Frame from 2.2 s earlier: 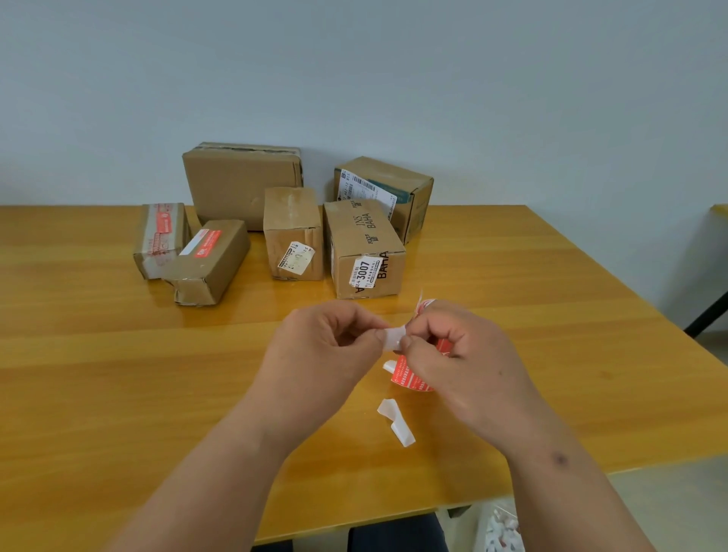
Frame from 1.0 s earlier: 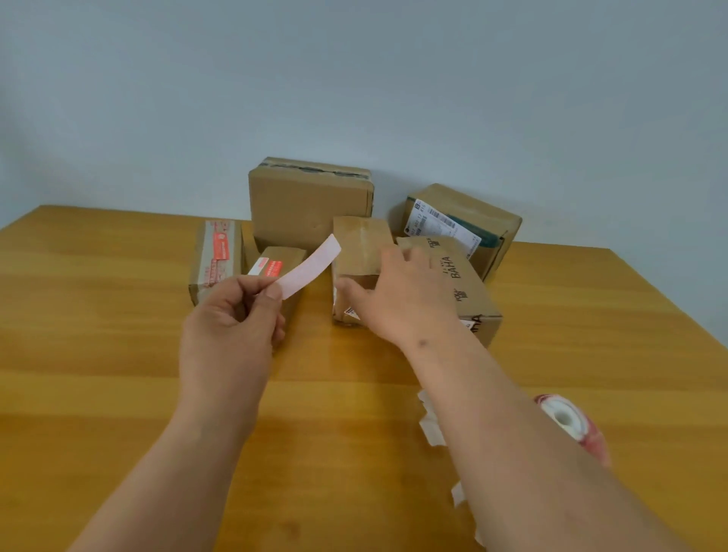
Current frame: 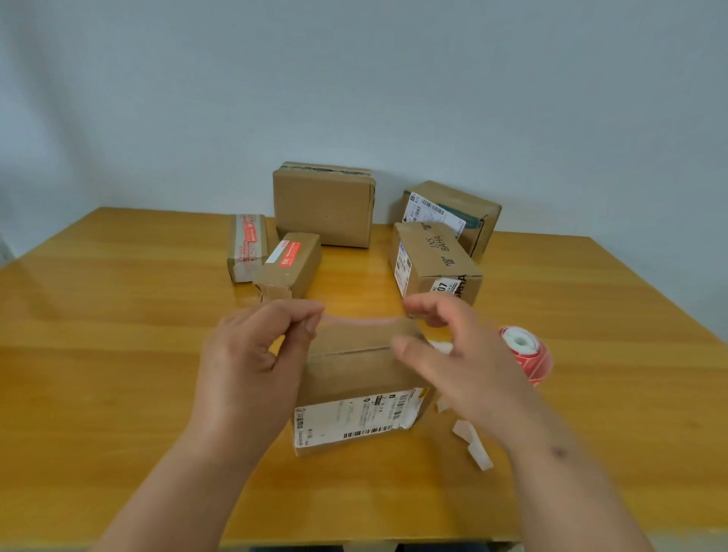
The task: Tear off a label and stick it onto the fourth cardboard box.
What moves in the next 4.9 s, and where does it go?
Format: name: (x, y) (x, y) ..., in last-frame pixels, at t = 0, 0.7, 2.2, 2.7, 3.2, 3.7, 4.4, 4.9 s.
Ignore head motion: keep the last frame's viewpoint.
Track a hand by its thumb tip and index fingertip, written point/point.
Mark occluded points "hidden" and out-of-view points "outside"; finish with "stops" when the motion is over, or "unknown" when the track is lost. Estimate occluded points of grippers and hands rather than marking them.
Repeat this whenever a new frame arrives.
red sticker label: (358, 320) (371, 338) (366, 342) (365, 348) (368, 351) stops
left hand: (319, 314)/(328, 303) (346, 337)/(354, 324) (353, 326)/(355, 336) (353, 338)/(355, 296) (354, 328)/(355, 284) (334, 324)/(337, 273) (333, 338)/(331, 283) (310, 321)/(296, 287)
right hand: (387, 339)/(394, 298) (403, 320)/(391, 315) (386, 319)/(377, 321) (384, 322)/(372, 324) (385, 326)/(380, 326) (405, 315)/(409, 288) (383, 330)/(397, 300) (411, 312)/(414, 305)

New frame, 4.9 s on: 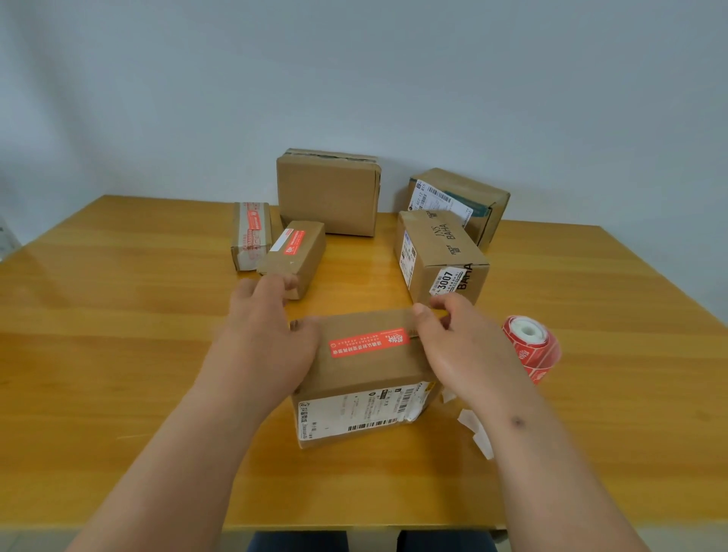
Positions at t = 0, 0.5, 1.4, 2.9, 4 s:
small cardboard box with white shipping label: (363, 377) (355, 359) (359, 346) stops
roll of red labels: (530, 346) (530, 346) (530, 346) (575, 343) (589, 337)
left hand: (314, 309)/(300, 275) (280, 293)/(298, 317) (331, 271)/(313, 245) (534, 366)/(539, 392) (546, 366)/(544, 390)
right hand: (417, 300)/(420, 294) (428, 281)/(409, 317) (481, 312)/(467, 305) (530, 384)/(540, 391) (546, 382)/(549, 387)

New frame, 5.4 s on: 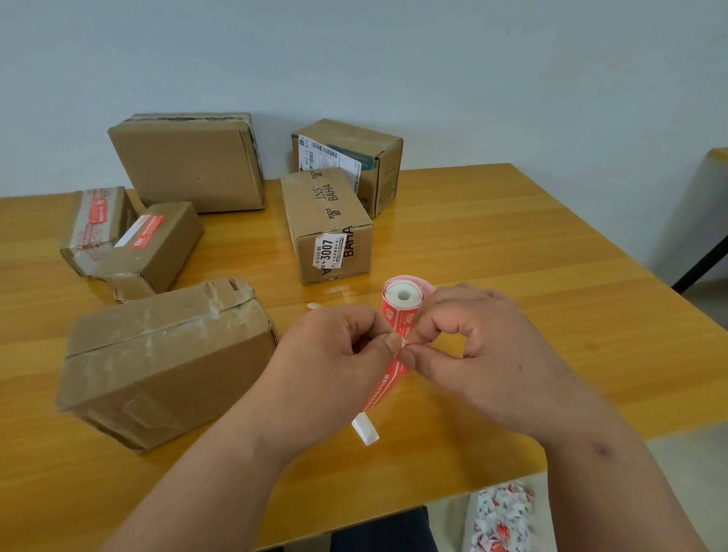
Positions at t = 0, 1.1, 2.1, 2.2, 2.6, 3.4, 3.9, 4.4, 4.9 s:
red sticker label: hidden (373, 348) (374, 336) (373, 334) (381, 326) (378, 323) (380, 318) (381, 306) (376, 308)
left hand: (401, 333)/(400, 366) (396, 317)/(397, 346) (389, 321)/(391, 335) (388, 319)/(392, 332) (398, 319)/(405, 303) (391, 311)/(393, 315) (392, 322)/(390, 292) (387, 315)/(377, 271) (380, 315)/(360, 258)
right hand: (395, 354)/(409, 356) (379, 353)/(400, 348) (378, 348)/(405, 347) (380, 347)/(404, 347) (375, 355)/(404, 355) (372, 357)/(405, 344) (373, 341)/(409, 351) (365, 344)/(400, 339) (376, 337)/(396, 336)

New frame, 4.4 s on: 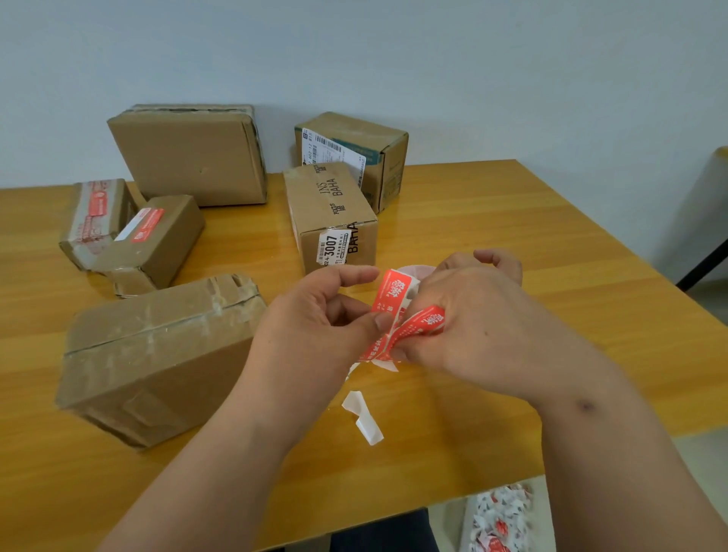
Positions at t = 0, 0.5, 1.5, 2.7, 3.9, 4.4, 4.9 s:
red sticker label: (388, 305) (383, 306) (355, 274) (355, 308) (291, 317) (232, 268) (282, 300)
roll of red labels: (413, 302) (410, 303) (398, 322) stops
white strip of label backing paper: hidden hidden hidden hidden (378, 321) (357, 360) (340, 392)
left hand: (394, 314)/(385, 269) (387, 314)/(367, 255) (362, 283)/(339, 244) (366, 323)/(343, 260) (276, 287)/(261, 257) (199, 253)/(176, 237) (243, 302)/(242, 275)
right hand: (371, 344)/(406, 338) (382, 336)/(403, 335) (388, 299)/(403, 282) (372, 365)/(340, 377) (383, 357)/(391, 369) (355, 355)/(397, 389) (282, 292)/(275, 296)

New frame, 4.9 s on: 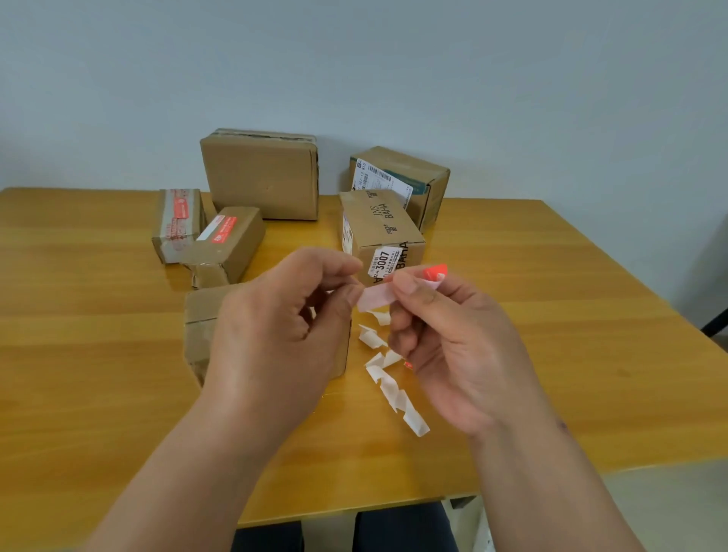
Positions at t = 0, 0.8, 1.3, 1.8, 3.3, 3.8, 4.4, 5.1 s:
red sticker label: (398, 287) (355, 301) (276, 271) (250, 280) (269, 308) (263, 311) stops
left hand: (355, 289)/(361, 267) (318, 282)/(314, 258) (238, 257)/(242, 259) (221, 267)/(222, 271) (245, 286)/(237, 256) (247, 292)/(222, 260) (248, 297)/(228, 256) (229, 298)/(228, 259)
right hand: (393, 282)/(384, 286) (362, 314)/(359, 284) (311, 259)/(302, 262) (284, 258)/(269, 255) (290, 282)/(297, 246) (292, 270)/(297, 259) (286, 291)/(294, 266) (296, 274)/(298, 271)

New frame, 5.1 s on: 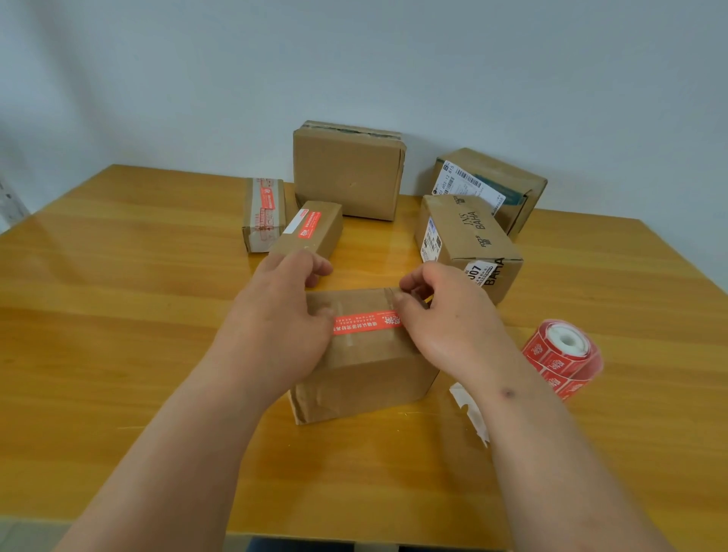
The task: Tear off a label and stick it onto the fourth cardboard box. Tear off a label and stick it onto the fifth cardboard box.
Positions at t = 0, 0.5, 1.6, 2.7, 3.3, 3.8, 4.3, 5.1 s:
small cardboard box with white shipping label: (362, 356) (362, 356) (346, 315) (368, 312) (332, 219) (313, 217) stops
red sticker label: hidden hidden hidden (372, 276) (336, 193) (317, 187) stops
red sticker label: (363, 322) (363, 322) (358, 352) hidden hidden hidden hidden hidden
left hand: (331, 303)/(334, 262) (323, 317)/(329, 269) (294, 308)/(296, 289) (324, 323)/(312, 297) (345, 274)/(328, 218) (362, 284)/(351, 234) (530, 369)/(540, 333) (566, 378)/(563, 404)
right hand: (397, 284)/(397, 280) (401, 302)/(397, 282) (410, 305)/(411, 304) (402, 291)/(439, 263) (348, 213)/(349, 200) (384, 224)/(387, 208) (557, 397)/(554, 370) (555, 393)/(565, 401)

